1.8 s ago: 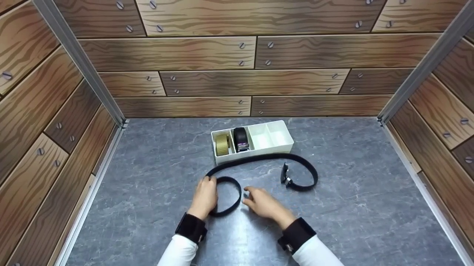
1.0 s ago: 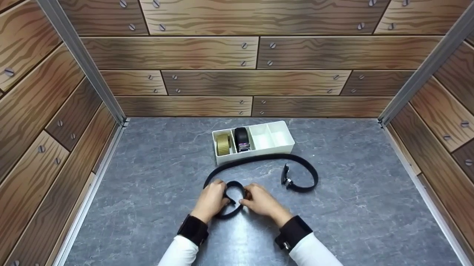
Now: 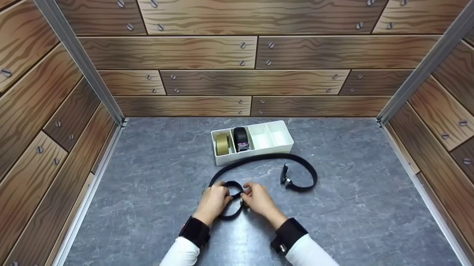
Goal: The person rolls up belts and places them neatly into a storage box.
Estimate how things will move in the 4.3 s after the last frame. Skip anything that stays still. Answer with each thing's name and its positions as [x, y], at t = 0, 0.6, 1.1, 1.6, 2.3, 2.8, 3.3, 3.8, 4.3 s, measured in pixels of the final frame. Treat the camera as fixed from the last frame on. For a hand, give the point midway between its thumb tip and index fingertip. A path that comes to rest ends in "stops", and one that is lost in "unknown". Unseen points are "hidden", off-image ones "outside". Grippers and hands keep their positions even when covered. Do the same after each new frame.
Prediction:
black leather belt with buckle: [235, 185] [235, 186] [235, 185] [235, 186] [231, 194] [228, 203] [229, 203] [233, 204] [236, 197]
left hand: [237, 199] [236, 197] [242, 199] [236, 195] [216, 194] [226, 188] [233, 198] [236, 203] [236, 201]
right hand: [249, 192] [249, 192] [247, 191] [246, 195] [247, 200] [242, 205] [239, 203] [240, 199] [246, 202]

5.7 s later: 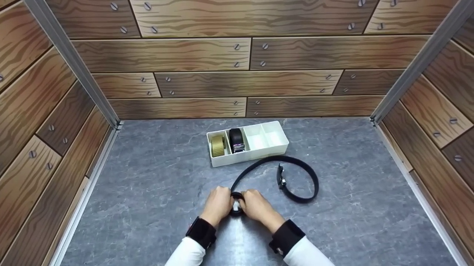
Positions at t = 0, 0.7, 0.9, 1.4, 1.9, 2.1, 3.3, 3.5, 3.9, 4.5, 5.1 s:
left hand: [236, 200] [237, 197] [237, 197] [236, 199] [234, 200] [234, 201] [228, 199] [226, 198] [227, 199] [230, 200] [232, 199]
right hand: [248, 202] [248, 199] [248, 201] [248, 202] [248, 204] [247, 203] [280, 180] [289, 184] [309, 187] [306, 184] [243, 193]

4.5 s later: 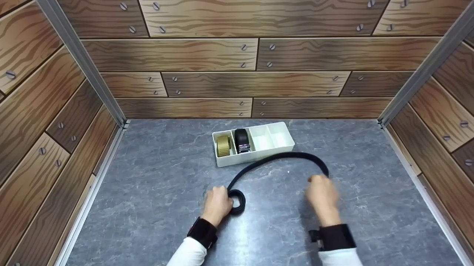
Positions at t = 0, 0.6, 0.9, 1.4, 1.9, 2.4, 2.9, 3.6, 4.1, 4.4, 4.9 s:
left hand: [234, 200] [237, 199] [237, 200] [237, 199] [240, 201] [240, 201] stops
right hand: [311, 186] [248, 194] [246, 196] [248, 198] [249, 200] [251, 202] [251, 198] stops

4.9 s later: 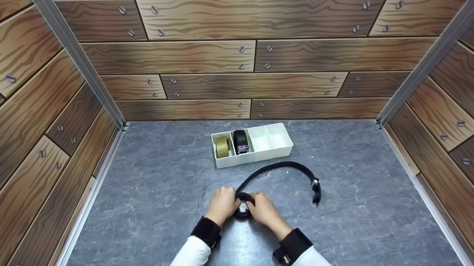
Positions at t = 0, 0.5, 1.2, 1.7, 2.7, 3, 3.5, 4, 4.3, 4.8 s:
right hand: [254, 200] [253, 199] [256, 204] [259, 207] [256, 201] [259, 206] stops

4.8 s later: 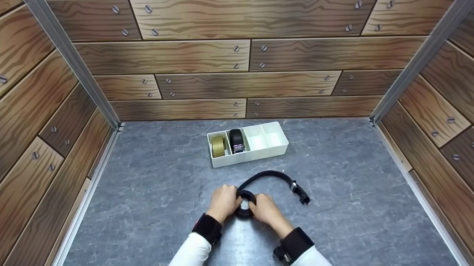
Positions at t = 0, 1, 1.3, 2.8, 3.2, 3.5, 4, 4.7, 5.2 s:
left hand: [244, 199] [241, 199] [240, 199] [241, 197] [240, 196] [242, 196] [244, 196] [244, 195] [243, 180]
right hand: [257, 206] [255, 201] [252, 198] [253, 200] [251, 197] [252, 195] [258, 189] [260, 197] [257, 188]

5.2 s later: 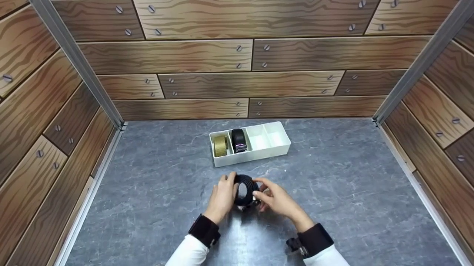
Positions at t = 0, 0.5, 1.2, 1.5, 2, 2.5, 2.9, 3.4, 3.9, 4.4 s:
black leather belt with buckle: [247, 190] [247, 179] [248, 182] [250, 183] [259, 169] [262, 132] [257, 130] [261, 143] [261, 143] hidden
left hand: [245, 180] [244, 170] [249, 174] [247, 174] [231, 166] [230, 167] [229, 168] stops
right hand: [258, 188] [257, 177] [257, 178] [260, 177] [269, 164] [271, 133] [267, 131] [268, 143] [266, 146] unknown

